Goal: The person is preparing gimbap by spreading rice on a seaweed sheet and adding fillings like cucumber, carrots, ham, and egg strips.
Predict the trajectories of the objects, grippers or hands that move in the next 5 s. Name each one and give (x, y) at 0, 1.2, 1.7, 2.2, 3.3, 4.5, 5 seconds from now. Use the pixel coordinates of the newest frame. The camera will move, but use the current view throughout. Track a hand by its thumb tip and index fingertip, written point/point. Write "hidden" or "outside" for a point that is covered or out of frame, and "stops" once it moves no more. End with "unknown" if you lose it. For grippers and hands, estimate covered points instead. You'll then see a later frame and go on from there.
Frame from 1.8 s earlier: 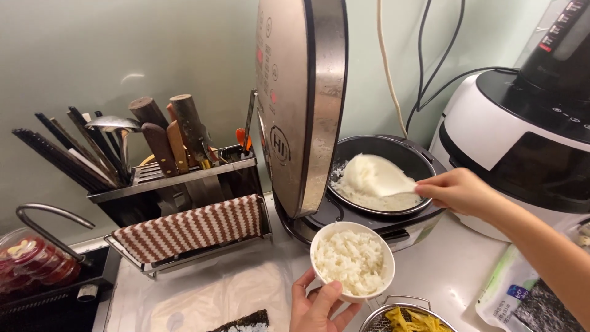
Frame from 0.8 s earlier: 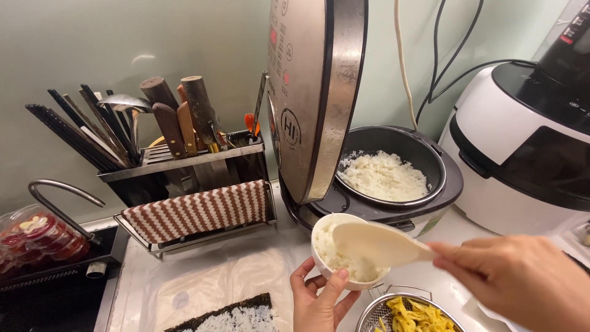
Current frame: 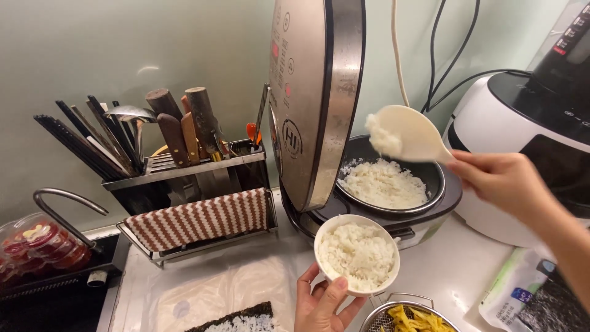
small white bowl of rice: (357, 255) (343, 281) (335, 293) stops
white rice paddle: (419, 138) (378, 260) (237, 192) (335, 124) (397, 147) (377, 143) (377, 143)
metallic rice cooker lid: (315, 101) (315, 101) (309, 101) (376, 103) (369, 172) stops
left hand: (342, 276)/(322, 265) (331, 306)/(318, 300) (327, 315)/(322, 305) (328, 328)/(325, 310) unknown
right hand: (453, 171)/(445, 163) (437, 287)/(413, 266) (288, 152)/(276, 149) (389, 131)/(379, 126) (411, 180)/(424, 190) (467, 320)/(457, 302) outside

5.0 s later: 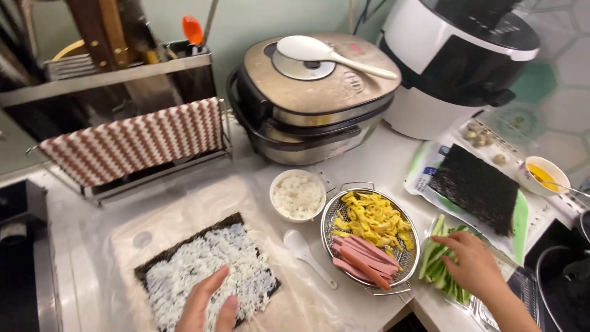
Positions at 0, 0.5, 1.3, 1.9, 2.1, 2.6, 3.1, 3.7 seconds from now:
dark-skinned cucumber strip: hidden hidden (221, 285) outside (203, 317) (200, 293) (193, 297) outside
thin cucumber strip: hidden hidden (261, 220) (229, 265) (256, 233) (251, 239) (241, 234) (230, 265)
left hand: (240, 295)/(229, 267) (206, 301)/(203, 283) (251, 300)/(243, 273) outside outside/(212, 328) (199, 304)/(196, 299) (204, 300)/(188, 289) (223, 285)/(232, 287)
right hand: (444, 256)/(434, 238) (441, 254)/(438, 246) (264, 265)/(265, 263) (247, 287)/(249, 297) (261, 260)/(262, 266) (249, 260)/(253, 256) (252, 259)/(249, 262) (243, 274)/(235, 243)

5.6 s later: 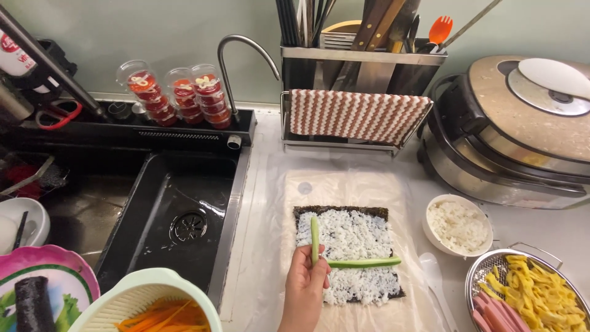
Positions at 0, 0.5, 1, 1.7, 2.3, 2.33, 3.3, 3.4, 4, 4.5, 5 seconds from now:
thin cucumber strip: (315, 242) (313, 241) (315, 251) (286, 250) (294, 247) (294, 248) (301, 255) (301, 255) (310, 251) (341, 276) (355, 293)
pale cucumber strip: hidden hidden (453, 279) (331, 263) (324, 256) (324, 256) (343, 254) (345, 253) stops
left hand: (322, 259)/(326, 252) (321, 259)/(324, 251) (335, 257)/(347, 251) (305, 258)/(307, 258) (297, 256)/(299, 251) (297, 256)/(299, 250) (316, 263)/(298, 241) (312, 262)/(298, 246) (318, 257)/(310, 251) (344, 257)/(353, 246) (354, 267)/(361, 263)
right hand: (512, 299)/(483, 292) (482, 311)/(474, 294) (452, 304)/(447, 278) (364, 264)/(359, 261) (355, 256)/(351, 250) (355, 257)/(351, 250) (378, 263)/(375, 245) (376, 270)/(372, 251) (365, 267)/(363, 250) (344, 281)/(338, 280) (356, 270)/(355, 276)

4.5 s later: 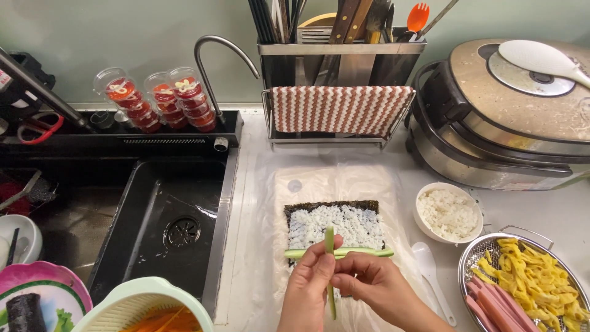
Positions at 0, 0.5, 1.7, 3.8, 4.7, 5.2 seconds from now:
thin cucumber strip: (330, 272) (344, 289) (295, 254) (331, 252) (311, 256) (311, 256)
left hand: (331, 253)/(340, 241) (341, 262)/(350, 257) (304, 254)/(304, 249) (320, 259)/(320, 251) (282, 251)/(285, 237) (287, 256)/(288, 240)
right hand: (333, 277)/(328, 276) (345, 265)/(344, 271) (314, 267)/(312, 259) (470, 302)/(467, 278) (476, 306)/(473, 283) (489, 309)/(479, 288)

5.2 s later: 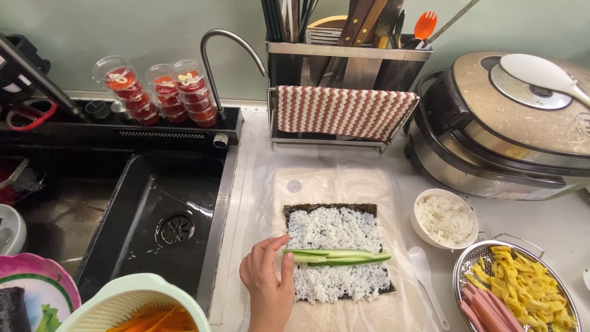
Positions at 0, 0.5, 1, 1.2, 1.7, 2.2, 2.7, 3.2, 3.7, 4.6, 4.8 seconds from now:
green cucumber strip: hidden hidden hidden (469, 303) (429, 269) (437, 290) (440, 297) (381, 260) (423, 293) (371, 313) (375, 310)
long curved cucumber strip: hidden hidden hidden (466, 308) (438, 266) (454, 291) (518, 290) (530, 288) (542, 285) (402, 323) (402, 323)
left hand: (288, 256)/(289, 241) (298, 260)/(301, 244) (311, 258)/(312, 241) (374, 279)/(376, 255) (395, 307)/(399, 304) (426, 310)/(420, 313) (412, 301)/(408, 301) (350, 274)/(349, 271) (406, 296)/(402, 296) (394, 271)/(404, 282) (392, 277)/(401, 293)
right hand: (482, 315)/(473, 295) (498, 309)/(476, 294) (503, 308)/(478, 290) (487, 271)/(479, 262) (446, 254)/(440, 257) (462, 276)/(457, 276) (514, 310)/(522, 291) outside/(464, 300) (498, 315)/(487, 285) (392, 272)/(394, 267) (391, 276)/(393, 269)

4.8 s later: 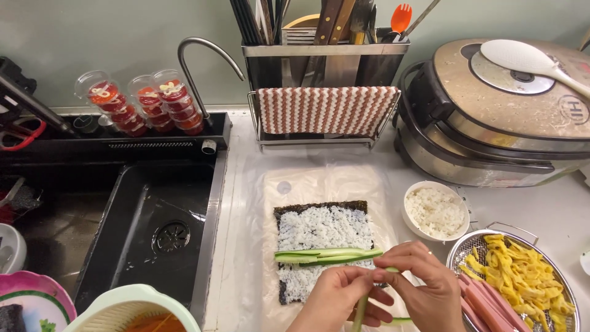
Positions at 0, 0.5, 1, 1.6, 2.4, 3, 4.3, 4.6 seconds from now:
green cucumber strip: (361, 306) (363, 300) (351, 300) (365, 270) (362, 251) (363, 249) (353, 250) (353, 250)
long curved cucumber strip: (398, 320) (398, 320) (398, 320) (398, 320) (398, 320) (373, 313) hidden hidden
left hand: (378, 272)/(388, 288) (361, 281)/(372, 289) (354, 281)/(360, 285) (369, 275)/(363, 261) (357, 257)/(356, 243) (360, 255)/(358, 243) (232, 277)/(237, 260) outside
right hand: (375, 271)/(377, 265) (364, 318)/(347, 302) (364, 328)/(353, 310) (378, 273)/(370, 263) (372, 251)/(372, 244) (379, 308)/(383, 298) unknown

